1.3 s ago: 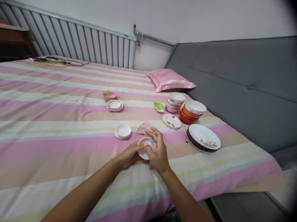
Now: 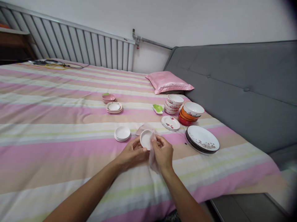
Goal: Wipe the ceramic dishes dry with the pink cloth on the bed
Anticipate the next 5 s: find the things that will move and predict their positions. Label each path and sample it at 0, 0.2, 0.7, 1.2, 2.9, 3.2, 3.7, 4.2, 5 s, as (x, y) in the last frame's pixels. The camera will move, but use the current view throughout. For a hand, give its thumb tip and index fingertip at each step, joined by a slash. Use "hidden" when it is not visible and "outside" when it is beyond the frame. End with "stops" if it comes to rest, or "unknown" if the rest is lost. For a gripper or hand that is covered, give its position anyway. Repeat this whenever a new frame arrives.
small white ceramic dish: (147, 140) (148, 139) (148, 140) (148, 143) (141, 149) (147, 142) (147, 144) (145, 144) (146, 142)
pale pink cloth: (152, 145) (152, 147) (152, 149) (152, 148) (148, 138) (149, 152) (150, 152) (150, 140) (151, 143)
left hand: (148, 149)/(151, 137) (149, 149)/(151, 136) (148, 149)/(146, 131) (146, 149)/(149, 135) (137, 136)/(147, 142) (142, 139)/(148, 136) (145, 146)/(150, 142) (144, 142)/(147, 143) (147, 148)/(149, 142)
right hand: (154, 139)/(153, 135) (153, 140)/(153, 135) (151, 140)/(152, 136) (153, 140)/(153, 135) (144, 144)/(145, 141) (151, 140)/(152, 140) (153, 140)/(152, 136) (152, 140)/(151, 133) (155, 140)/(154, 136)

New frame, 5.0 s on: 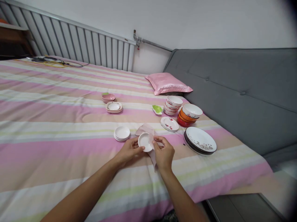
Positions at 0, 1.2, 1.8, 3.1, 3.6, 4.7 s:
small white ceramic dish: (146, 142) (147, 142) (144, 150) (141, 150) (143, 148) (137, 142)
pale pink cloth: (151, 143) (150, 146) (149, 137) (149, 136) (148, 137) (147, 145)
left hand: (147, 148)/(149, 142) (147, 148)/(146, 133) (142, 142)/(147, 140) (141, 146)/(147, 141) (148, 151)/(149, 140) (144, 144)/(142, 137)
right hand: (155, 140)/(154, 137) (153, 141)/(152, 140) (147, 146)/(146, 147) (147, 145)/(146, 145) (150, 140)/(150, 146) (153, 140)/(151, 136)

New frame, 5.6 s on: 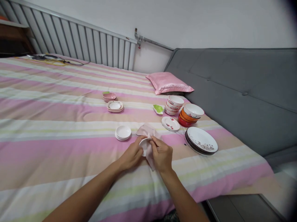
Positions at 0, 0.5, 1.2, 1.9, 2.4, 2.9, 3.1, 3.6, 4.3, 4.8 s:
small white ceramic dish: (145, 147) (143, 150) (144, 148) (145, 144) (144, 151) (144, 143) (141, 140) (145, 145) (144, 150) (145, 147)
pale pink cloth: (149, 141) (148, 139) (148, 140) (147, 144) (149, 136) (147, 144) (147, 148) (148, 142) (148, 136) (148, 142)
left hand: (142, 149)/(148, 137) (140, 148)/(144, 137) (143, 148)/(151, 141) (143, 143)/(146, 137) (140, 150)/(147, 147) (144, 144)/(146, 147) (142, 142)/(143, 145) (145, 144)/(146, 143) (144, 147)/(145, 151) (142, 151)/(142, 159)
right hand: (153, 141)/(150, 136) (151, 143)/(146, 139) (152, 143)/(147, 138) (152, 139)/(151, 135) (148, 145)/(141, 141) (149, 140)/(149, 135) (149, 141)/(149, 133) (152, 140)/(150, 134) (149, 143)/(144, 139) (151, 142)/(148, 138)

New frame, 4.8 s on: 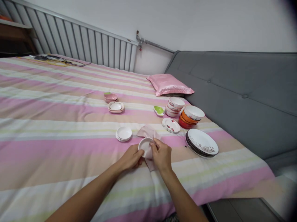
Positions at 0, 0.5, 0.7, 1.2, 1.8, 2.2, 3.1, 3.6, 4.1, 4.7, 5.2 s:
small white ceramic dish: (146, 148) (145, 159) (146, 148) (146, 150) (146, 154) (150, 146) (148, 143) (148, 142) (148, 149) (147, 145) (147, 144)
pale pink cloth: (149, 143) (149, 138) (149, 143) (149, 138) (150, 137) (153, 147) (153, 144) (149, 138) stops
left hand: (143, 152)/(143, 161) (140, 158)/(138, 163) (144, 152)/(146, 153) (144, 151)/(147, 152) (143, 153)/(147, 152) (152, 158)/(152, 140) (150, 154)/(149, 137) (150, 155)/(149, 137) (151, 162)/(152, 141) (150, 158)/(149, 138) (149, 157)/(150, 139)
right hand: (152, 143)/(149, 139) (147, 151)/(139, 148) (152, 144)/(148, 139) (152, 145)/(147, 140) (151, 147)/(145, 142) (155, 141)/(156, 141) (158, 139)/(155, 138) (149, 142)/(146, 138) (151, 143)/(146, 143) (148, 149)/(143, 149) (148, 146)/(140, 142)

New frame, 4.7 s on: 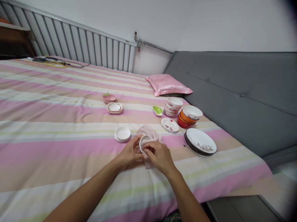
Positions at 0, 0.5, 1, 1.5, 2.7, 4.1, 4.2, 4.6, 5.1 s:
small white ceramic dish: (145, 145) (145, 144) (146, 147) (140, 143) (139, 142) (141, 147) (144, 149) (148, 147) (146, 151)
pale pink cloth: (148, 137) (147, 137) (149, 147) (148, 143) (144, 150) (145, 151) stops
left hand: (148, 158)/(147, 138) (147, 156)/(148, 138) (147, 158)/(152, 143) (144, 145)/(147, 138) (141, 143)/(142, 136) (143, 145)/(144, 138) (146, 150)/(147, 141) (149, 150)/(150, 142) (147, 150)/(147, 151)
right hand: (146, 149)/(142, 149) (146, 146)/(138, 142) (147, 144)/(146, 139) (146, 145)/(142, 135) (154, 141)/(148, 146) (150, 141)/(148, 136) (150, 145)/(147, 139) (154, 142)/(151, 144) (153, 146)/(149, 144)

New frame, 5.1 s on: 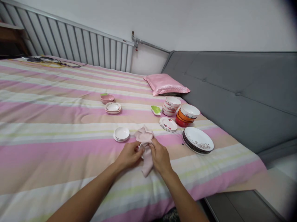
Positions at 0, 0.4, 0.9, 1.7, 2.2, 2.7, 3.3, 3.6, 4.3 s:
small white ceramic dish: (145, 150) (145, 144) (147, 143) (145, 143) (145, 143) (146, 145) (148, 141) (144, 149) (147, 149)
left hand: (146, 149)/(146, 150) (145, 145)/(145, 146) (145, 144)/(147, 143) (142, 142)/(140, 153) (142, 143)/(139, 153) (145, 144)/(143, 157) (146, 146)/(145, 156) (142, 144)/(143, 144) (145, 147)/(144, 145)
right hand: (152, 145)/(148, 144) (152, 141)/(149, 142) (154, 141)/(151, 143) (151, 142)/(149, 143) (151, 140)/(147, 141) (153, 140)/(151, 144) (153, 139)/(147, 140) (149, 143)/(146, 146) (153, 141)/(152, 137)

